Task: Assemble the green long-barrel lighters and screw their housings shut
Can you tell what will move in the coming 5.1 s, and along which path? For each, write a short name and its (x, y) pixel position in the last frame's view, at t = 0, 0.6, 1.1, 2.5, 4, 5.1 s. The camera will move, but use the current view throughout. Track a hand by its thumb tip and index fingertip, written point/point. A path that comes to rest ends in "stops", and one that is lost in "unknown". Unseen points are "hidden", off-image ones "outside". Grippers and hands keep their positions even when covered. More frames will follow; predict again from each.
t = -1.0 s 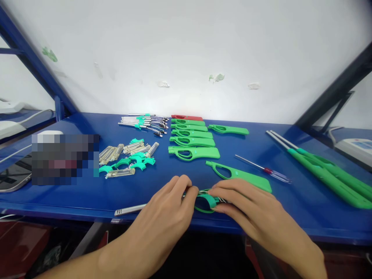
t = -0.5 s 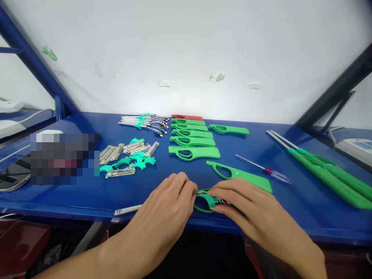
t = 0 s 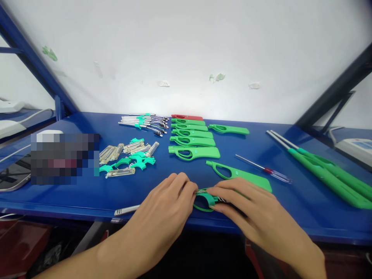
open green long-barrel lighter: (205, 201) (206, 199) (207, 199) (213, 202) (210, 203) (203, 202)
left hand: (184, 200)/(195, 200) (181, 200)/(198, 198) (173, 204)/(205, 195) (205, 205)/(206, 209) (202, 205)/(206, 206) (165, 197)/(182, 205)
right hand: (217, 205)/(206, 194) (225, 197)/(214, 190) (232, 199)/(222, 199) (225, 207)/(222, 207) (225, 208)/(223, 210) (226, 205)/(214, 201)

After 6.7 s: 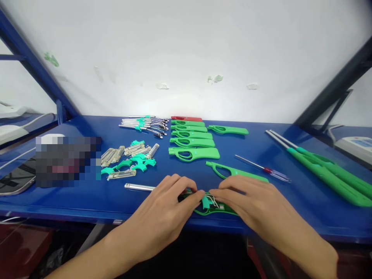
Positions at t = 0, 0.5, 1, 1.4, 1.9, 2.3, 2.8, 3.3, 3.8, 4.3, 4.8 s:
left hand: (190, 200)/(206, 194) (186, 200)/(206, 196) (195, 201)/(204, 196) (193, 201)/(204, 197) (191, 199)/(202, 199) (195, 201)/(200, 201) (190, 203)/(204, 202) (190, 202)/(204, 201) (198, 204)/(206, 199) (194, 204)/(204, 202) (185, 198)/(203, 195)
right hand: (221, 197)/(211, 198) (221, 195)/(211, 195) (219, 195)/(213, 191) (219, 189)/(214, 186) (219, 181)/(211, 179) (220, 175)/(206, 177) (219, 172)/(205, 173) (212, 183)/(205, 187) (214, 183)/(209, 185) (215, 183)/(214, 184) (218, 186)/(214, 185)

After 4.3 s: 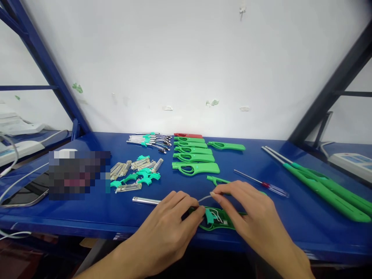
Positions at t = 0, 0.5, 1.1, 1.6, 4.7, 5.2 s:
left hand: (196, 217)/(207, 215) (189, 209)/(205, 206) (165, 161)/(161, 157) (174, 146)/(168, 150) (136, 173)/(138, 178) (135, 179)/(139, 184)

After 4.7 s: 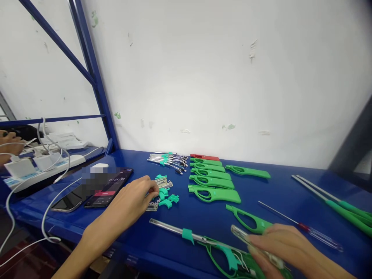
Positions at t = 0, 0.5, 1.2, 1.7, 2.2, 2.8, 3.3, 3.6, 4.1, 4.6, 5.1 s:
open green long-barrel lighter: (224, 256) (224, 256) (224, 256) (224, 256) (224, 256) (224, 256) (224, 256) (224, 256) (224, 256) (230, 260) (236, 263)
clear plastic fuel tank: hidden hidden (286, 245) (261, 255) (252, 255) (255, 263) (255, 265) (254, 272) outside (276, 243) (282, 259)
left hand: (154, 191)/(155, 197) (153, 198)/(156, 204) (179, 195)/(183, 200) (225, 237)/(226, 249) (228, 242)/(233, 245) (226, 247)/(234, 259) (219, 247)/(232, 268) (213, 267)/outside outside (214, 245)/(229, 248) (243, 247)/(244, 258)

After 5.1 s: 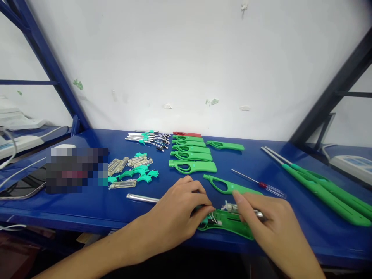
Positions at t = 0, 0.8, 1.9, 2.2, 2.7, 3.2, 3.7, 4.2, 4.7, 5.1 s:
clear plastic fuel tank: (242, 211) (238, 213) (235, 212) (234, 211) (233, 211) (233, 211) (233, 210) (233, 211) (234, 208) (233, 211)
left hand: (213, 207)/(213, 214) (210, 206)/(215, 207) (212, 208)/(215, 212) (211, 207)/(215, 212) (211, 208)/(214, 211) (211, 208)/(215, 211) (209, 204)/(213, 208) (210, 205)/(213, 211) (207, 201)/(211, 202) (210, 225)/(209, 210)
right hand: (232, 194)/(253, 225) (225, 199)/(247, 227) (222, 204)/(243, 228) (221, 205)/(230, 223) (222, 207)/(220, 218) (221, 206)/(225, 222) (222, 205)/(222, 218) (223, 208)/(221, 218) (223, 205)/(221, 204) (222, 199)/(226, 209)

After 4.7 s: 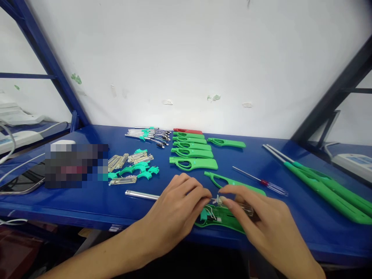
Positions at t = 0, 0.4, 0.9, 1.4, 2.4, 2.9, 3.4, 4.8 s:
clear plastic fuel tank: (235, 205) (234, 208) (233, 210) (231, 210) stops
left hand: (208, 198)/(212, 199) (211, 221)/(210, 206) (210, 221)/(212, 209) (207, 220)/(214, 211) (209, 221)/(215, 212) (208, 220)/(214, 210) (208, 221)/(214, 213) (208, 219)/(209, 217)
right hand: (225, 202)/(222, 201) (223, 196)/(227, 206) (220, 199)/(228, 211) (216, 198)/(223, 208) (236, 187)/(228, 190) (222, 196)/(216, 187) (223, 195)/(215, 192) (221, 196)/(215, 195)

